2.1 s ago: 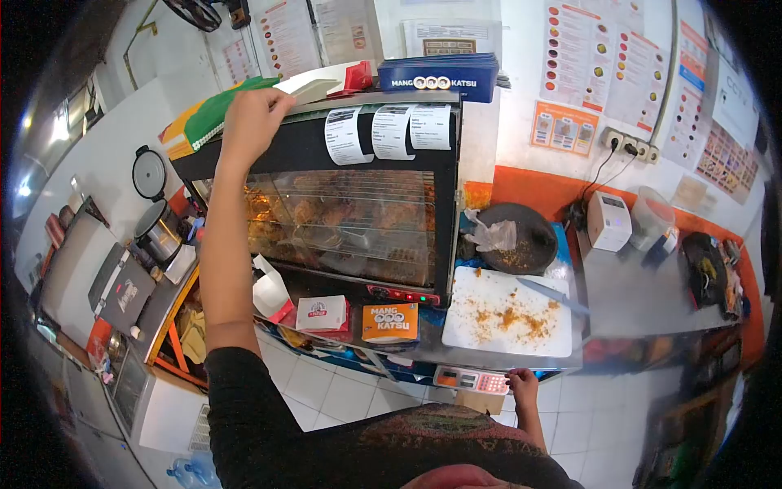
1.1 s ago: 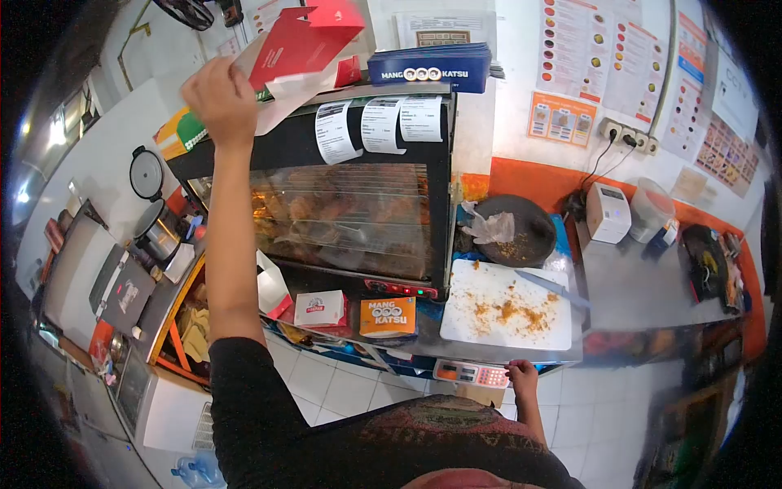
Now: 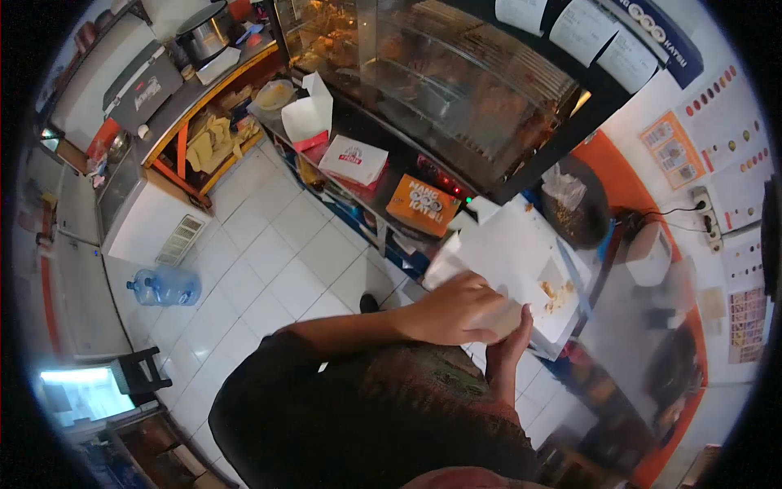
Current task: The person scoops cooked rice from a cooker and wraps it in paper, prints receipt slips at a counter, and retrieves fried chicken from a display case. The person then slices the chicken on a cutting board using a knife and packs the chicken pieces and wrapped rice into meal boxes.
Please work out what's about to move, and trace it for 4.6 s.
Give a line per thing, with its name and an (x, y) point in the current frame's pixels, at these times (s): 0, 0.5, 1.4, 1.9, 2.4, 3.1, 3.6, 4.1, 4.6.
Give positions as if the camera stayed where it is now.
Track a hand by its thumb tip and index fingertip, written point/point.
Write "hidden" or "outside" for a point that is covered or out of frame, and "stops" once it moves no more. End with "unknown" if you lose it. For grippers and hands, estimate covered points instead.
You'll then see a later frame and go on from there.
red and white meal box: (495, 263) (494, 323) (513, 270) (491, 303) (510, 286) (509, 272) (501, 289) (530, 242) (530, 242)
left hand: (493, 318)/(496, 304) (483, 315)/(482, 316) (441, 265)/(446, 258) (465, 297)/(472, 299) (484, 269)/(494, 263) (523, 281)/(524, 275) (513, 249)/(517, 247) (493, 238)/(485, 225) (581, 283)/(594, 256)
right hand: (530, 310)/(518, 298) (531, 318)/(540, 301) (536, 326)/(551, 305) (482, 335)/(503, 306) (469, 338)/(490, 341) (523, 296)/(531, 296) (539, 279)/(541, 269) (572, 194)/(576, 198) (591, 284)/(586, 262)

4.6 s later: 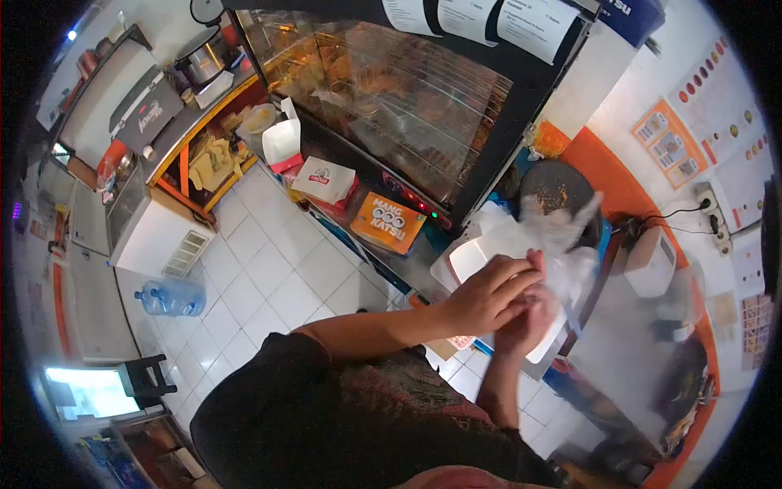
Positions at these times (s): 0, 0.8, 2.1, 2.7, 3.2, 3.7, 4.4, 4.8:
open red and white meal box: (282, 141) (282, 141) (282, 141) (282, 141) (282, 141) (288, 132) (300, 139) (305, 143)
fried chicken piece: hidden hidden (453, 212) (498, 276) stops
fried chicken drumstick: hidden hidden hidden hidden hidden (421, 105) (281, 132) (280, 132)
left hand: (525, 306)/(538, 275) (360, 260)/(374, 258) (266, 168)/(267, 161) (283, 165)/(285, 158) (272, 162)/(275, 151) (259, 139)/(263, 127) (270, 139)/(272, 135) (274, 142)/(276, 139)
right hand: (534, 308)/(531, 281) (455, 227)/(450, 182) (421, 185)/(456, 188) (439, 178)/(448, 171) (458, 119)/(496, 136) (419, 93)/(440, 94) (286, 141)/(290, 137) (285, 141)/(290, 141)

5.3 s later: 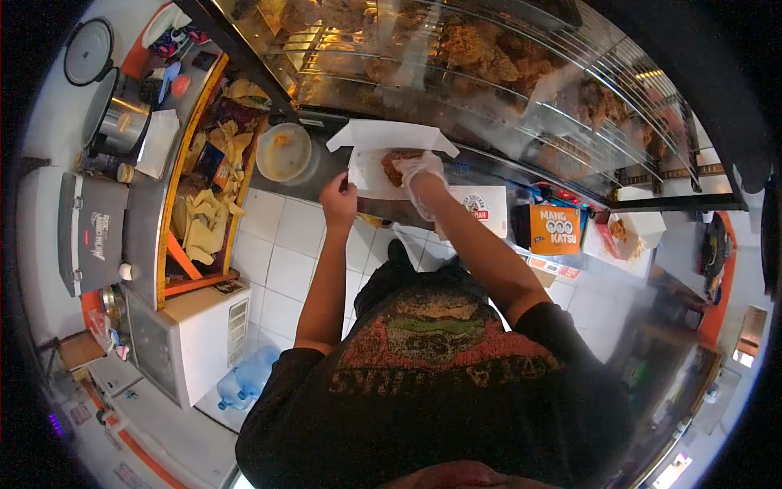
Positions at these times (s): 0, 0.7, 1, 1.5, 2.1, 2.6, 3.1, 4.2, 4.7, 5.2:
fried chicken drumstick: (395, 167) (366, 167) (398, 171) (407, 175) (367, 180) stops
fried chicken piece: hidden hidden hidden hidden hidden hidden hidden hidden (445, 194) (384, 169)
left hand: (352, 183)/(347, 174) (353, 186)/(348, 176) (350, 185)/(346, 177) (350, 187)/(345, 179) (356, 190)/(352, 183) (356, 190)/(351, 183) (352, 190)/(348, 184) (352, 194)/(341, 178) (360, 192)/(354, 175) (372, 196)/(381, 181)
right hand: (395, 176)/(401, 171) (363, 181)/(374, 157) (399, 183)/(398, 167) (418, 174)/(413, 163) (380, 199)/(383, 189) (377, 183)/(374, 182) (378, 185)/(376, 175) (650, 147)/(651, 137) (453, 210)/(451, 179) (387, 180)/(386, 157)

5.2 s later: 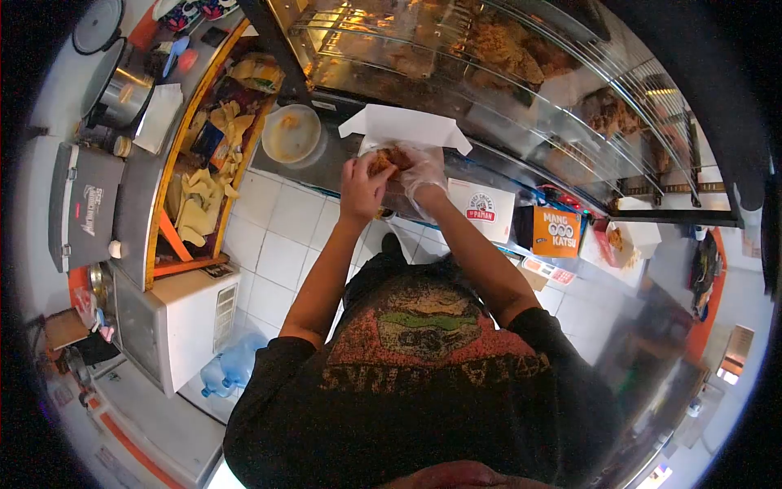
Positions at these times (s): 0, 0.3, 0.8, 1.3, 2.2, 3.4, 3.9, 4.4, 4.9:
gray cooler lid: (62, 205) (62, 205) (62, 205) (62, 205) hidden (39, 230) hidden hidden hidden
left hand: (382, 184)/(392, 169) (379, 181)/(374, 152) (373, 174)/(369, 153) (369, 171)/(360, 149) (445, 209)/(446, 196) (58, 255)/(51, 252) (41, 252)/(36, 247) unknown
right hand: (397, 170)/(398, 147) (402, 172)/(404, 161) (395, 169)/(400, 163) (397, 162)/(398, 157) (492, 219)/(480, 202) (133, 190)/(135, 186) (71, 189)/(74, 187) (88, 187)/(90, 185) (104, 171)/(108, 168)

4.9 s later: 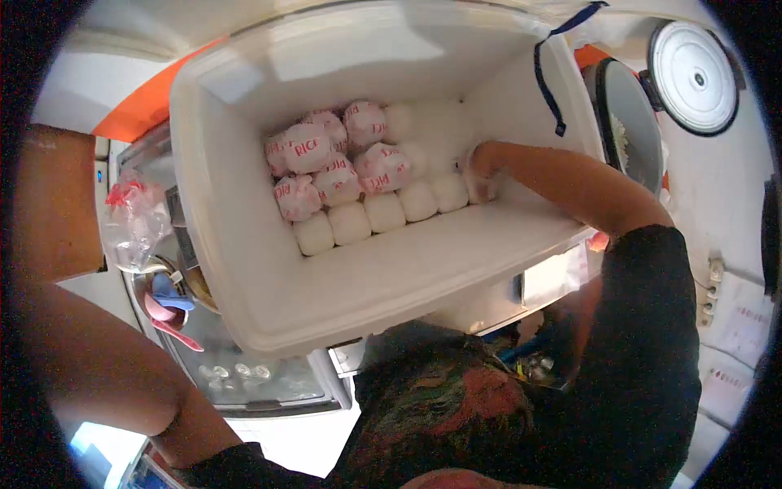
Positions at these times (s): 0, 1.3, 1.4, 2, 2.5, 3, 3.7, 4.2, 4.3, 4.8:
wrapped white rice ball: (480, 186) (536, 488) (525, 488) outside outside outside outside outside outside outside
right hand: (481, 187)/(471, 167) (527, 483)/(534, 459) (518, 482)/(524, 461) outside outside outside outside outside outside outside

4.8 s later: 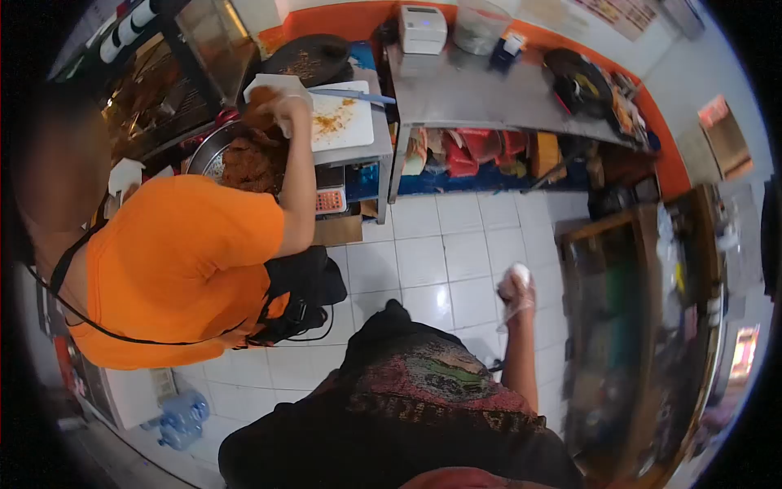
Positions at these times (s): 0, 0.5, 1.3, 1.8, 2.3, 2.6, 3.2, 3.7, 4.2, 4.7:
red and white meal box: (275, 98) (275, 98) (275, 98) (270, 106) (273, 112) (276, 107) (290, 99) (340, 60) (461, 64) (487, 83)
fried chicken piece: hidden (282, 114) (282, 114) (282, 114) (282, 114) (282, 114) (299, 89) (343, 55) (460, 62) (492, 88)
wrapped white rice ball: (517, 276) (454, 138) (332, 58) (293, 88) (266, 114) (266, 114) (281, 102) (324, 63) (442, 59) (469, 77)
white receipt slip: hidden hidden hidden hidden hidden hidden hidden (114, 42) (114, 42) (71, 85)
left hand: (346, 364)/(347, 364) (385, 307)/(386, 306) (362, 134)/(353, 127) (314, 115)/(287, 117) (310, 118)/(292, 115) (304, 109)/(299, 109) (306, 102)/(284, 107) (324, 64)/(307, 62) (99, 59)/(105, 54) (89, 67)/(84, 71)
right hand: (512, 274)/(521, 267) (451, 131)/(451, 129) (337, 65)/(323, 56) (258, 122)/(251, 120) (276, 60)/(277, 58) (305, 98)/(311, 101) (306, 80)/(301, 90) (367, 62)/(355, 67) (464, 53)/(453, 59) (502, 84)/(492, 90)

